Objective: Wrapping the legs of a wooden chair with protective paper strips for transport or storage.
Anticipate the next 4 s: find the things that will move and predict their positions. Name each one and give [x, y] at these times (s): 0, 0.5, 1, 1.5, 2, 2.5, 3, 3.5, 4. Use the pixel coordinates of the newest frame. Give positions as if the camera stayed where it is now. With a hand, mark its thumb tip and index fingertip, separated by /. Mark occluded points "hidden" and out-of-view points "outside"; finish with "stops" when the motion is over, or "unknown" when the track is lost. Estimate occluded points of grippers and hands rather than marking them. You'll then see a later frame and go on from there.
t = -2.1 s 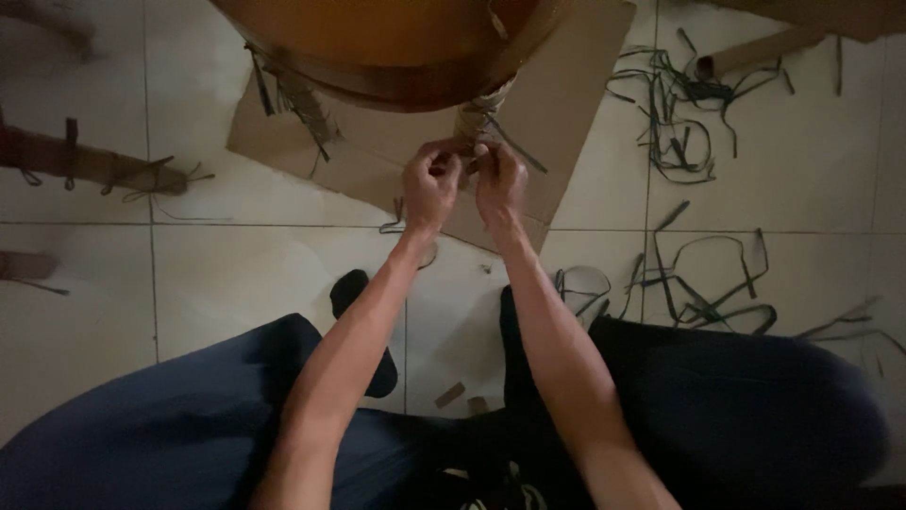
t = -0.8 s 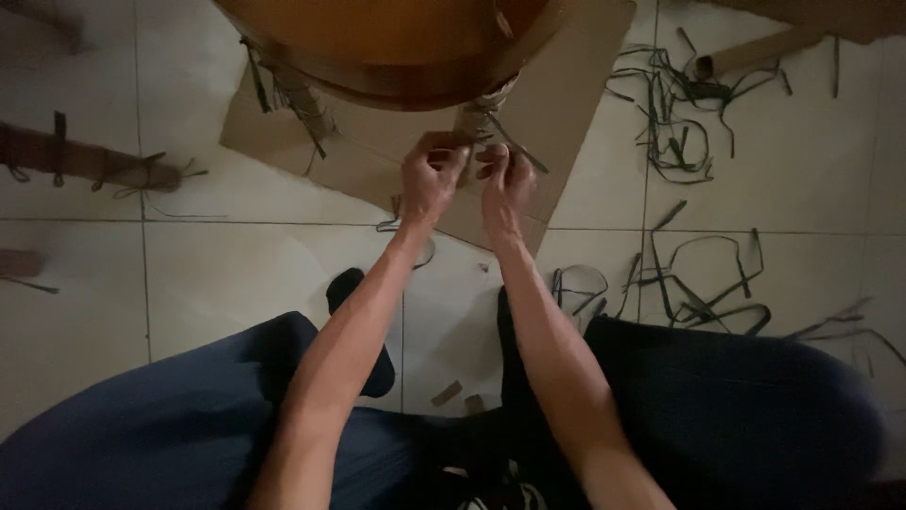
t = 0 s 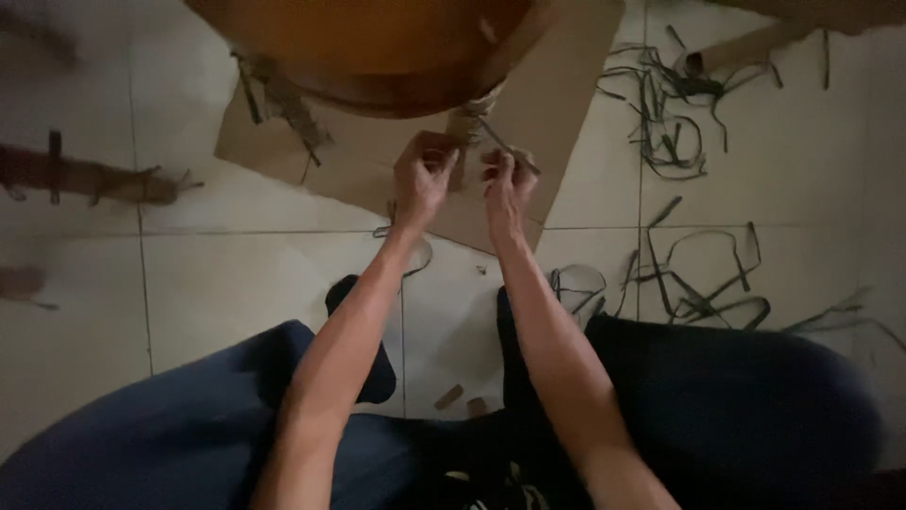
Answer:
thin dark tie strip: [471, 143] [453, 158] [453, 158] [453, 158] [453, 158] hidden hidden hidden hidden
thin curled dark tie strip: [398, 237] [398, 237] [398, 249] [410, 248] [469, 236] [490, 181] [496, 173] [494, 163] [474, 169]
left hand: [464, 148]/[448, 146] [397, 225]/[396, 221] [431, 285]/[423, 281] [453, 285]/[442, 272] [469, 272]/[467, 257] [434, 153]/[436, 155] [453, 130]/[461, 131] [449, 145]/[454, 147] [452, 162]/[455, 162]
right hand: [512, 152]/[492, 154] [613, 188]/[620, 189] [615, 228]/[622, 237] [499, 214]/[505, 217] [498, 197]/[499, 193] [487, 144]/[482, 139] [473, 149]/[482, 99] [501, 152]/[494, 161] [482, 167]/[480, 166]

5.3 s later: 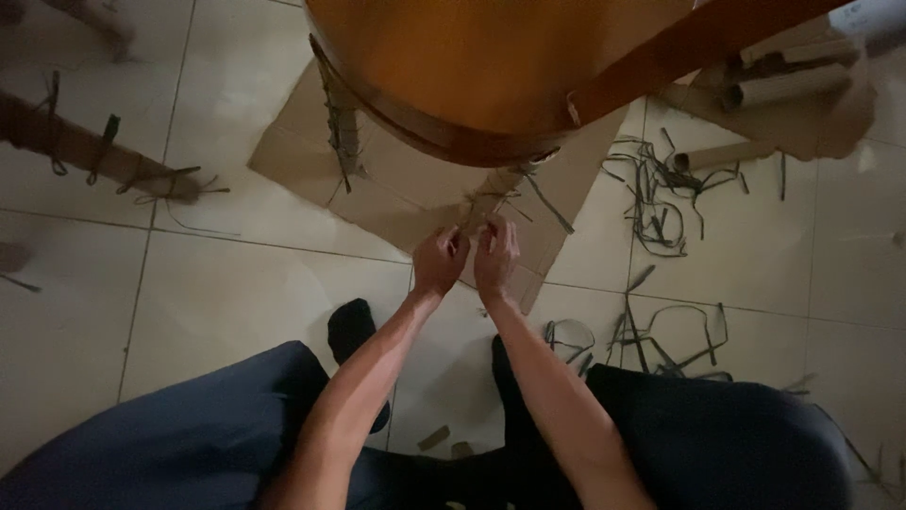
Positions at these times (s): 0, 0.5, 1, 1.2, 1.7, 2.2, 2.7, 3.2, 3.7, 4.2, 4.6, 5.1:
thin curled dark tie strip: [473, 235] [475, 234] [480, 229] [480, 219] [482, 220] [480, 220] [469, 221] [468, 230] [471, 214] stops
left hand: [463, 237]/[461, 243] [477, 249]/[470, 247] [485, 238]/[481, 243] [471, 207]/[470, 211] [477, 215]/[466, 216] [482, 217]/[476, 227] [451, 206]/[452, 202] [435, 200]/[441, 202] [436, 187]/[442, 193] [442, 199]/[448, 200] [444, 200]/[450, 203] [451, 196]/[458, 197]
right hand: [487, 226]/[486, 216] [481, 224]/[478, 216] [481, 225]/[472, 218] [485, 222]/[474, 220] [481, 227]/[477, 224] [485, 225]/[485, 225] [500, 224]/[502, 222] [511, 224]/[505, 231] [521, 210]/[510, 214] [492, 214]/[490, 216] [495, 213]/[492, 228] [495, 220]/[497, 234]

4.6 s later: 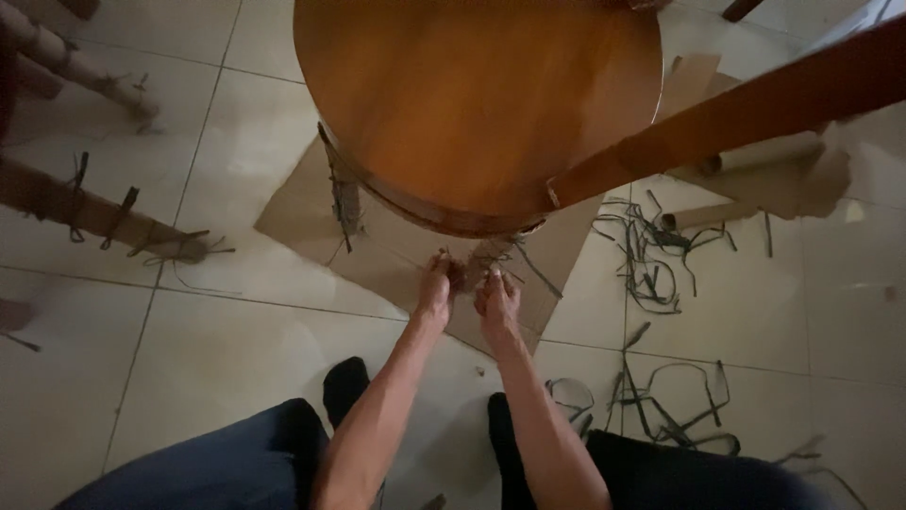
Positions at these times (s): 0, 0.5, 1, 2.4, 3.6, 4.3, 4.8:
left hand: [445, 255]/[452, 258] [453, 251]/[460, 252] [478, 266]/[468, 269] [476, 267]/[470, 263] [472, 274]/[472, 267] [481, 258]/[468, 261] [478, 262]/[466, 259]
right hand: [495, 270]/[492, 285] [495, 277]/[497, 291] [497, 276]/[488, 275] [493, 273]/[491, 273] [487, 272]/[480, 285] [487, 268]/[480, 276] [483, 273]/[479, 268]

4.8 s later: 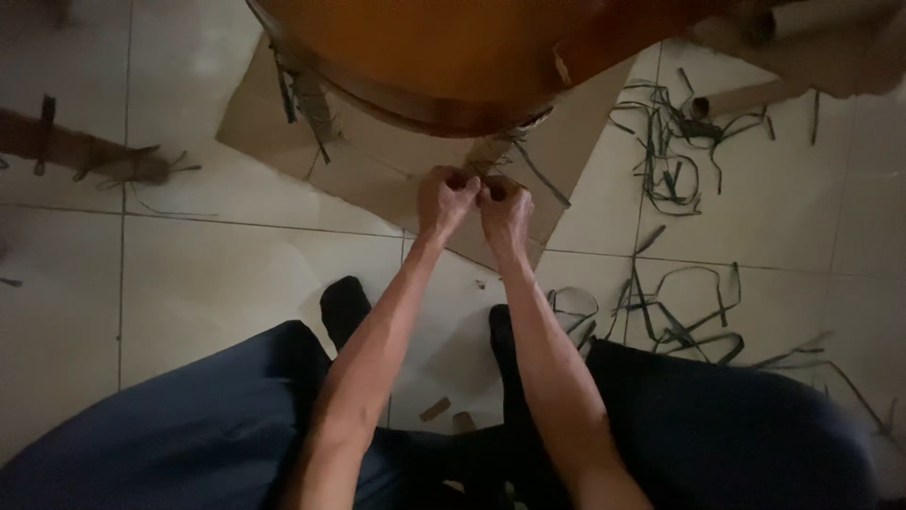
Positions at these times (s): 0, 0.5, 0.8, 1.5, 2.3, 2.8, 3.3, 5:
thin curled dark tie strip: [480, 183] [483, 182] [483, 178] [481, 178] [496, 173] [496, 173] [496, 173] hidden
left hand: [478, 175]/[466, 173] [481, 184]/[476, 186] [477, 181]/[474, 183] [485, 179]/[475, 171] [458, 183]/[449, 169] [448, 219]/[437, 201] [446, 234]/[437, 219] [451, 185]/[451, 181]
right hand: [485, 188]/[481, 183] [493, 189]/[490, 188] [494, 186]/[496, 185] [489, 183]/[493, 182] [536, 224]/[533, 229] [586, 237]/[596, 236] [651, 230]/[650, 225] [489, 187]/[483, 167]

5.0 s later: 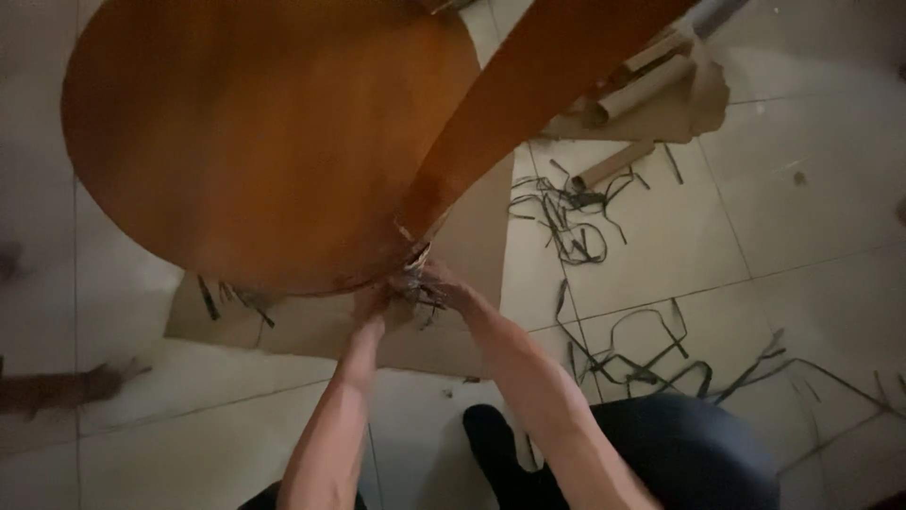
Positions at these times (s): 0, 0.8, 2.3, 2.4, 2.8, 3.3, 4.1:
thin dark string: [425, 307] [408, 286] [410, 267] [412, 265] [402, 259] stops
left hand: [383, 274]/[384, 270] [380, 271]/[384, 270] [253, 257]/[238, 250] [271, 276]/[254, 280] [265, 262]/[274, 233] [254, 256]/[261, 235] [250, 252]/[259, 234]
right hand: [415, 265]/[408, 249] [430, 274]/[422, 270] [444, 295]/[463, 286] [446, 286]/[449, 257] [438, 296]/[435, 281] [443, 298]/[443, 286] [445, 294]/[443, 279]

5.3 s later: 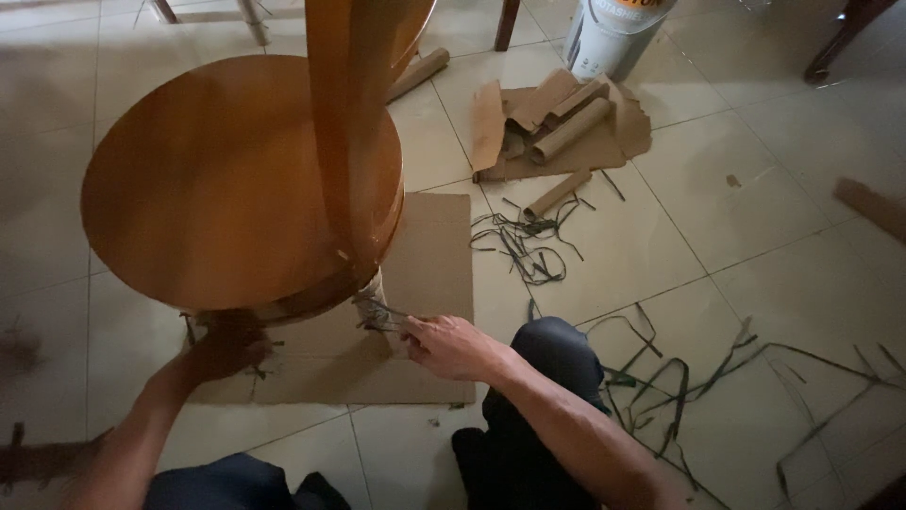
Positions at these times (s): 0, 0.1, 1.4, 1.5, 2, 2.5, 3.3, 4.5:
thin dark string: [386, 331] [387, 332] [389, 327] [381, 355] [383, 366] [382, 356] [386, 369] [433, 367]
left hand: [261, 355]/[268, 334] [257, 353]/[266, 338] [351, 363]/[354, 349] [375, 368]/[372, 364] [374, 366]/[378, 359] [367, 361]/[366, 350] [362, 370]/[362, 359] [365, 362]/[354, 350]
right hand: [410, 345]/[415, 339] [411, 346]/[416, 341] [400, 361]/[401, 338] [386, 380]/[389, 341] [374, 375]/[372, 382] [386, 360]/[382, 371] [394, 379]/[391, 377] [434, 343]/[435, 349]

